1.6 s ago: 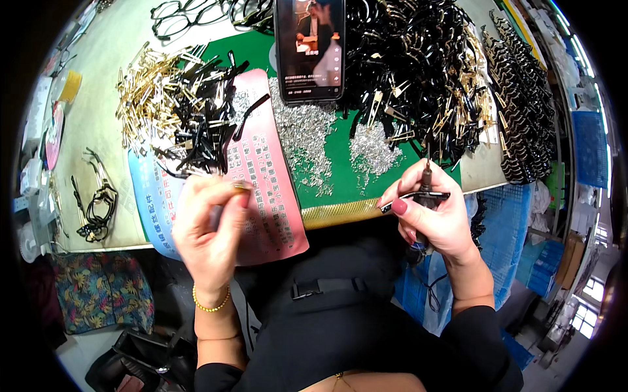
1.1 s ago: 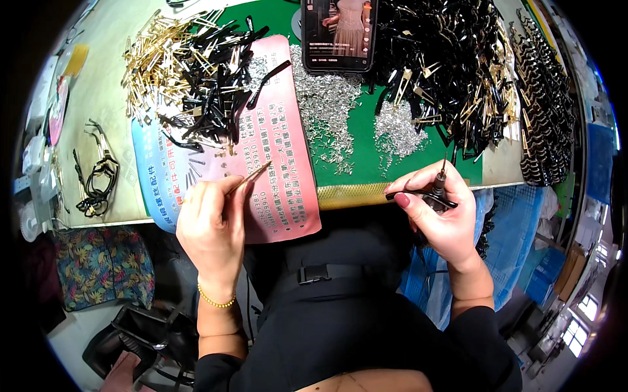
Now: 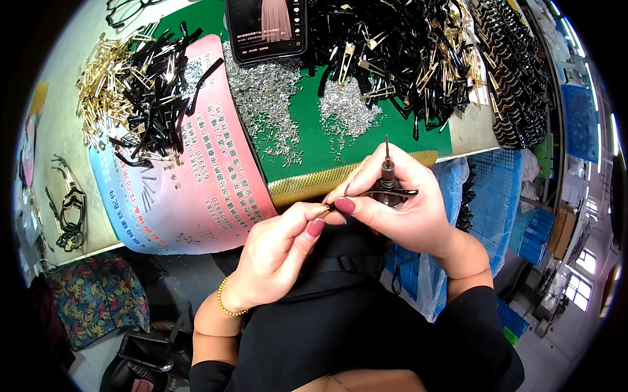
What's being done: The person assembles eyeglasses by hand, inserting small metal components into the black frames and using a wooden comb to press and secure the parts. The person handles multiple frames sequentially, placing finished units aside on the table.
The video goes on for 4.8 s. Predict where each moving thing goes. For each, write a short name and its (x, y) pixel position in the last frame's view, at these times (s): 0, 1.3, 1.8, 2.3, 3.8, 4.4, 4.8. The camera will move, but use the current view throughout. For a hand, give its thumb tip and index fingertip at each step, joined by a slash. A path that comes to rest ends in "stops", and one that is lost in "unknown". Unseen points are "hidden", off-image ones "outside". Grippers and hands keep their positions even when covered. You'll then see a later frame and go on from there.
black electric screwdriver: (388, 188) (382, 223) (386, 211) hidden (380, 177) (380, 171) (383, 167)
black temple tip: (381, 193) (302, 116) (332, 131) (78, 203) (276, 297) (269, 243) (266, 208)
gold metal temple piece: (324, 213) (287, 170) (303, 174) hidden hidden hidden hidden
black temple tip: (203, 80) (203, 80) (203, 80) hidden (389, 169) (278, 157) (304, 118)
gold metal temple piece: hidden hidden hidden hidden (309, 202) (281, 193) (310, 170)
left hand: (318, 226)/(334, 210) (293, 175)/(300, 162) (295, 188)/(298, 159) (103, 163)/(100, 153) (288, 221)/(294, 207) (285, 199)/(285, 187) (315, 180)/(320, 170)
right hand: (344, 205)/(349, 185) (342, 193)/(310, 163) (335, 201)/(324, 155) (226, 94)/(199, 81) (338, 183)/(339, 174) (375, 179)/(367, 148) (376, 173)/(350, 153)

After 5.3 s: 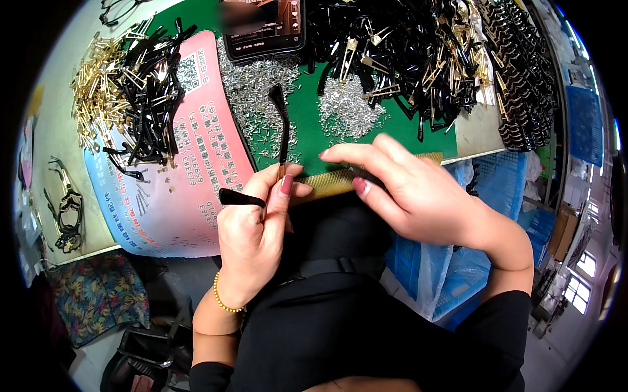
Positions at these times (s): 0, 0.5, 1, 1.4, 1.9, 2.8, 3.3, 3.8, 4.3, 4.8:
black electric screwdriver: (371, 179) (385, 234) (439, 96) (419, 151) (382, 231) hidden hidden (320, 174) (315, 173) (309, 168)
black temple tip: (242, 199) (293, 218) (141, 227) (138, 213) (136, 266) (154, 255) (149, 152) (186, 175) (209, 177) (215, 180)
black temple tip: (284, 122) (309, 126) (99, 154) (107, 143) (78, 203) (110, 181) (136, 124) (173, 141) (182, 138) (191, 135)
gold metal temple piece: (282, 173) (290, 171) (144, 163) (139, 173) (132, 187) (193, 168) (198, 141) (223, 155) (259, 189) (232, 154)
black eyeglass frame front: hidden hidden hidden hidden (320, 211) (239, 190) (251, 219) (259, 234) stops
left hand: (284, 180)/(291, 165) (284, 192)/(284, 157) (150, 171)/(157, 147) (154, 162)/(162, 142) (142, 189)/(133, 154) (188, 167)/(205, 153) (198, 149)/(203, 135) (221, 169)/(226, 156) (220, 179)/(226, 158) (222, 174)/(229, 158)
right hand: (359, 182)/(330, 150) (339, 202)/(317, 167) (422, 106)/(421, 70) outside/(448, 17) (310, 177)/(312, 193) (358, 180)/(319, 155) (357, 181)/(304, 152) (323, 192)/(267, 177) (318, 189)/(260, 174) (310, 183)/(251, 166)

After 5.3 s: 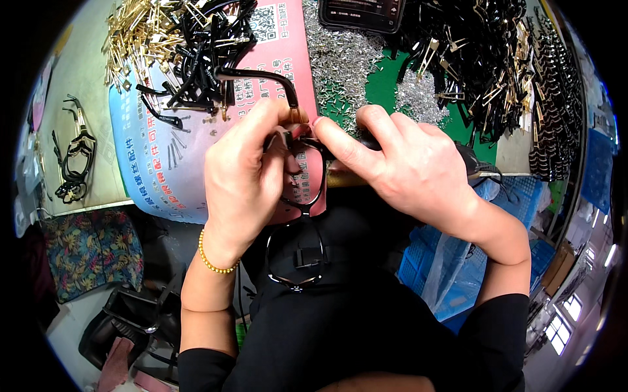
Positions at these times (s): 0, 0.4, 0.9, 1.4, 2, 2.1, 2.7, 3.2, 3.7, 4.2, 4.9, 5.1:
black electric screwdriver: (378, 144) (394, 133) hidden hidden hidden hidden (453, 179) (449, 175) (439, 153) (476, 79) (479, 51) (482, 61)
black temple tip: (271, 139) (202, 80) (103, 165) (224, 324) (207, 248) (209, 252) (203, 253) (222, 262) (212, 266) (87, 303) hidden hidden
gold metal temple piece: hidden hidden (180, 179) (220, 187) (265, 197) (264, 197) (263, 193) (269, 195) (264, 196) (192, 301) hidden hidden
black temple tip: (260, 74) (227, 39) outside outside (141, 7) (140, 7) (136, 12) (124, 21) (137, 19) (87, 65) hidden hidden
gold metal temple piece: (296, 116) (261, 59) (260, 33) (260, 33) (231, 12) (230, 12) (229, 9) (236, 10) (241, 8) (157, 89) hidden hidden
black eyeglass frame front: (304, 211) (298, 144) (272, 129) (272, 129) (267, 91) (266, 91) (270, 93) (273, 91) (276, 90) (223, 192) (78, 160) hidden
left hand: (276, 142)/(298, 122) (267, 72)/(271, 60) (144, 165)/(146, 126) (268, 238)/(248, 243) (281, 190)/(263, 188) (282, 190)/(264, 189) (284, 188)/(263, 183) (280, 188)/(274, 180) (270, 182)/(266, 179) (267, 237)/(249, 216) (83, 164)/(66, 150) (93, 103)/(82, 95)
right hand: (355, 156)/(321, 120) (393, 145)/(377, 117) (409, 164)/(386, 131) (408, 158)/(386, 117) (423, 164)/(394, 123) (423, 165)/(391, 122) (366, 186)/(307, 158) (362, 189)/(308, 161) (329, 174)/(308, 152) (469, 78)/(477, 72) (459, 47)/(465, 43) (466, 58)/(473, 54)

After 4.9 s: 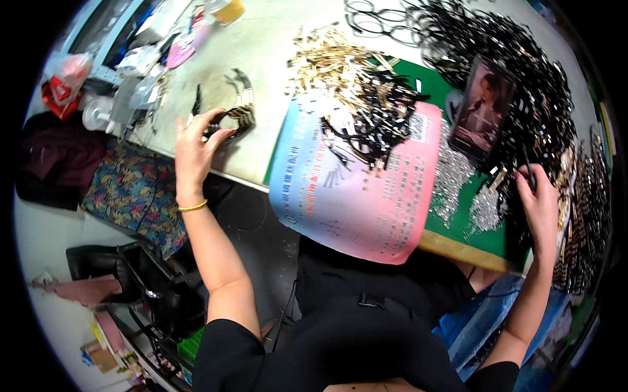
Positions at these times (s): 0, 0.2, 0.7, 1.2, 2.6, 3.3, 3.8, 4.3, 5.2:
black electric screwdriver: (531, 179) (531, 187) (532, 201) (548, 218) (461, 310) (462, 305) (491, 256) (486, 263) (476, 275)
black temple tip: hidden hidden hidden hidden (452, 294) (456, 298) (427, 235) (445, 187) (459, 199)
gold metal temple piece: hidden hidden hidden hidden (436, 284) (432, 289) (418, 247) (426, 219) (433, 223)
left hand: (228, 132)/(219, 110) (274, 98)/(266, 84) (288, 97)/(282, 93) (294, 102)/(292, 98) (430, 283)/(442, 279) (422, 289)/(435, 281) (418, 250)/(422, 247) (429, 225)/(427, 220) (434, 232)/(438, 224)
right hand: (519, 175)/(524, 172) (521, 184)/(527, 181) (528, 200)/(531, 199) (532, 203)/(536, 196) (448, 305)/(450, 293) (450, 306)/(453, 292) (483, 262)/(489, 238) (476, 255)/(471, 235) (462, 249)/(451, 227)

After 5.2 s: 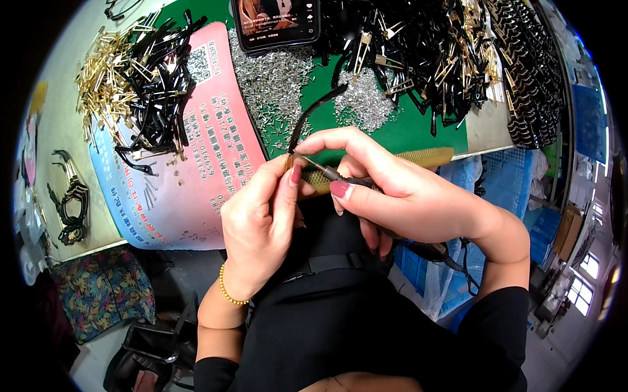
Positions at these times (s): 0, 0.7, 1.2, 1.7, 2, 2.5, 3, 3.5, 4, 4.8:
black electric screwdriver: (388, 206) (228, 124) (191, 72) (168, 88) (158, 92) (411, 176) (420, 187) (406, 196) (412, 163) (408, 223)
black temple tip: (311, 110) (104, 191) (135, 141) (91, 219) (102, 143) (309, 261) (300, 246) (311, 252) (275, 196) (240, 184)
gold metal temple piece: (290, 163) (131, 184) hidden hidden hidden hidden hidden hidden hidden hidden
black temple tip: hidden hidden hidden hidden hidden (401, 156) (409, 167) (394, 184) (323, 108) (306, 104)
gold metal temple piece: hidden hidden hidden (90, 159) (151, 170) (333, 203) (350, 203) (343, 211) (322, 164) (301, 160)
left hand: (296, 174)/(299, 158) (131, 181)/(126, 164) (137, 113)/(134, 99) (102, 167)/(109, 160) (131, 138)/(138, 141) (332, 217)/(332, 187) (342, 222)/(356, 206) (339, 217)/(348, 216) (325, 171)/(331, 169) (302, 171)/(310, 154)
right hand: (339, 186)/(315, 156) (239, 132)/(233, 108) (184, 90)/(204, 69) (168, 107)/(184, 88) (167, 109)/(184, 94) (375, 164)/(379, 158) (383, 176)/(387, 167) (365, 198)/(375, 175) (405, 169)/(385, 146) (366, 195)/(334, 160)

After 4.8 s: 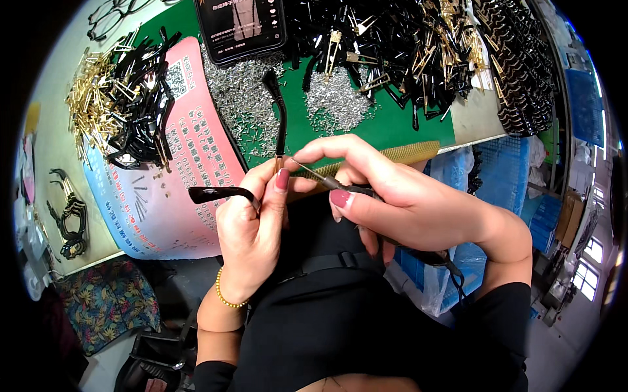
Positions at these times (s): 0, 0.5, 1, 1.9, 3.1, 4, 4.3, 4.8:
black electric screwdriver: (388, 223) (384, 220) (342, 183) (302, 220) hidden (303, 167) stops
black temple tip: (222, 193) (251, 200) (217, 217) (158, 250) (106, 158) hidden hidden hidden
black temple tip: (281, 110) (297, 113) (232, 129) (119, 177) (89, 144) hidden hidden hidden
gold metal temple piece: (279, 166) (288, 163) hidden hidden (142, 135) (263, 195) (238, 185) (227, 170)
black eyeglass frame front: hidden hidden hidden (229, 199) (224, 186) (249, 236) stops
left hand: (280, 176)/(288, 159) (289, 176)/(291, 150) (254, 180)/(257, 159) (173, 186)/(175, 159) (150, 134)/(150, 118) (210, 174)/(213, 160) (210, 183)/(217, 161) (215, 179)/(217, 158)
right hand: (341, 197)/(310, 163) (341, 190)/(307, 156) (342, 196)/(342, 145) (277, 233)/(287, 220) (349, 167)/(297, 139) (314, 182)/(252, 171) stops

